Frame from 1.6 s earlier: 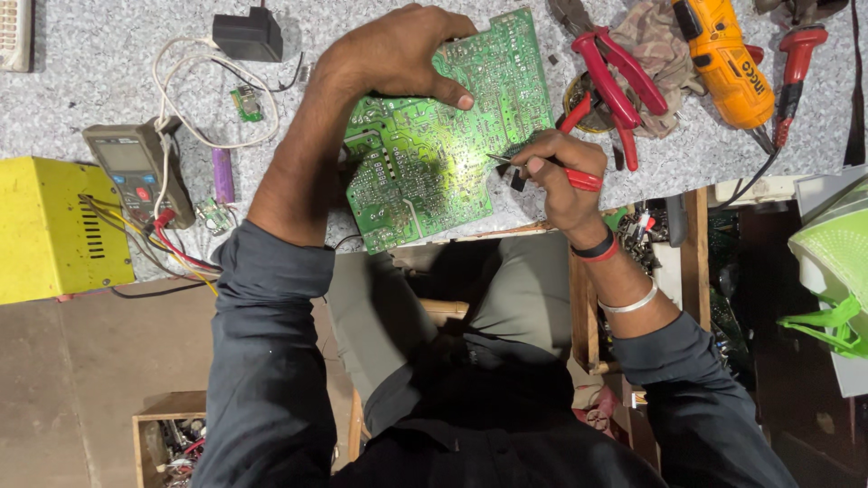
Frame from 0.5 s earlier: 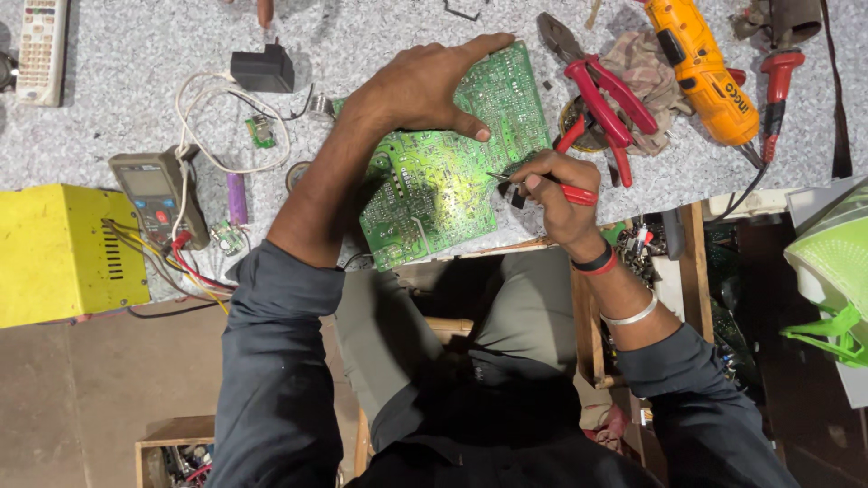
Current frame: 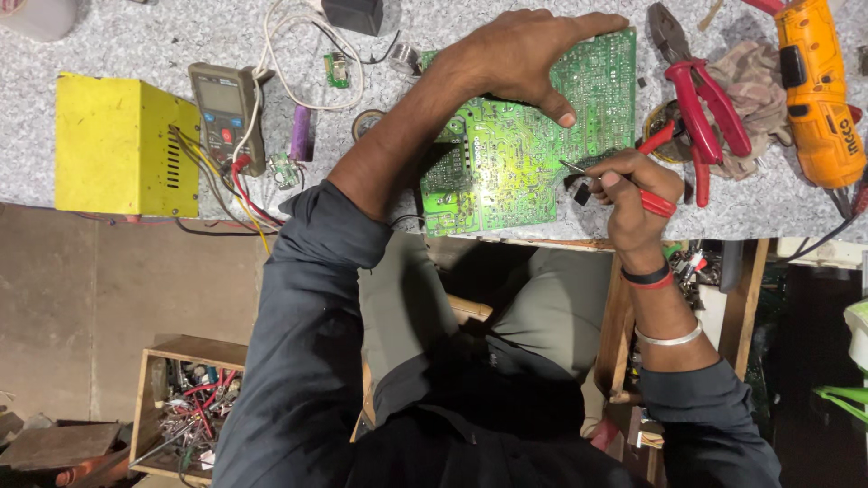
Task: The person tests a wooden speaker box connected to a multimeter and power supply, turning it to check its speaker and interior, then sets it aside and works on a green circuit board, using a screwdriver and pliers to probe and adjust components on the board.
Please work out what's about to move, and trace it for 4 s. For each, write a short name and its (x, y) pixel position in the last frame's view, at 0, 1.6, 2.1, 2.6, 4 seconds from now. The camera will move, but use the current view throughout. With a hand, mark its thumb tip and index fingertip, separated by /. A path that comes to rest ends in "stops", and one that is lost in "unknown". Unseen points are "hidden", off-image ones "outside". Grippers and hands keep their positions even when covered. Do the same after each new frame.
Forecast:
small green circuit module: (336, 69) hidden (394, 96) (397, 105) hidden
right hand: (609, 171)/(595, 173) (624, 182)/(608, 183) (618, 180)/(603, 181) stops

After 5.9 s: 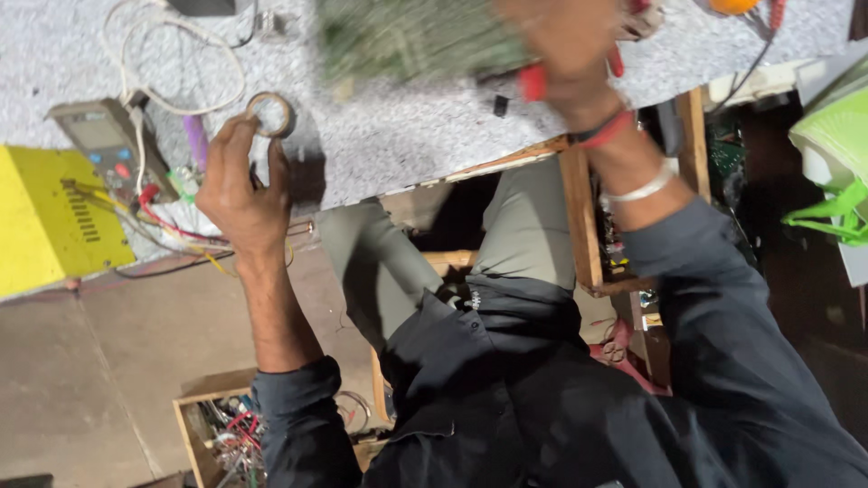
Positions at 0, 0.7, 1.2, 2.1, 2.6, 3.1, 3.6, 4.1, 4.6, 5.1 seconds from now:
large green circuit board: (427, 30) (331, 42) (352, 28) (267, 13) (217, 3) (262, 9) stops
red-handled screwdriver: (533, 79) (692, 8) (708, 18) (735, 14) (722, 52) (706, 51) (679, 78) (728, 9) (526, 43) (457, 14)
left hand: (272, 141)/(249, 117) (290, 177)/(210, 140) (422, 126)/(363, 59) (170, 27)/(167, 16) (268, 37)/(222, 6) (340, 87)/(300, 6) (506, 73)/(493, 16) (521, 71)/(516, 19) (487, 43)/outside (448, 31)/outside
right hand: (528, 14)/outside (678, 16)/outside (677, 31)/(682, 52) (704, 19)/(691, 33) (693, 25)/(695, 22) (665, 45)/(685, 9) (643, 78)/(657, 27) (697, 32)/(705, 58) (520, 73)/(553, 74) (470, 46)/(481, 45)

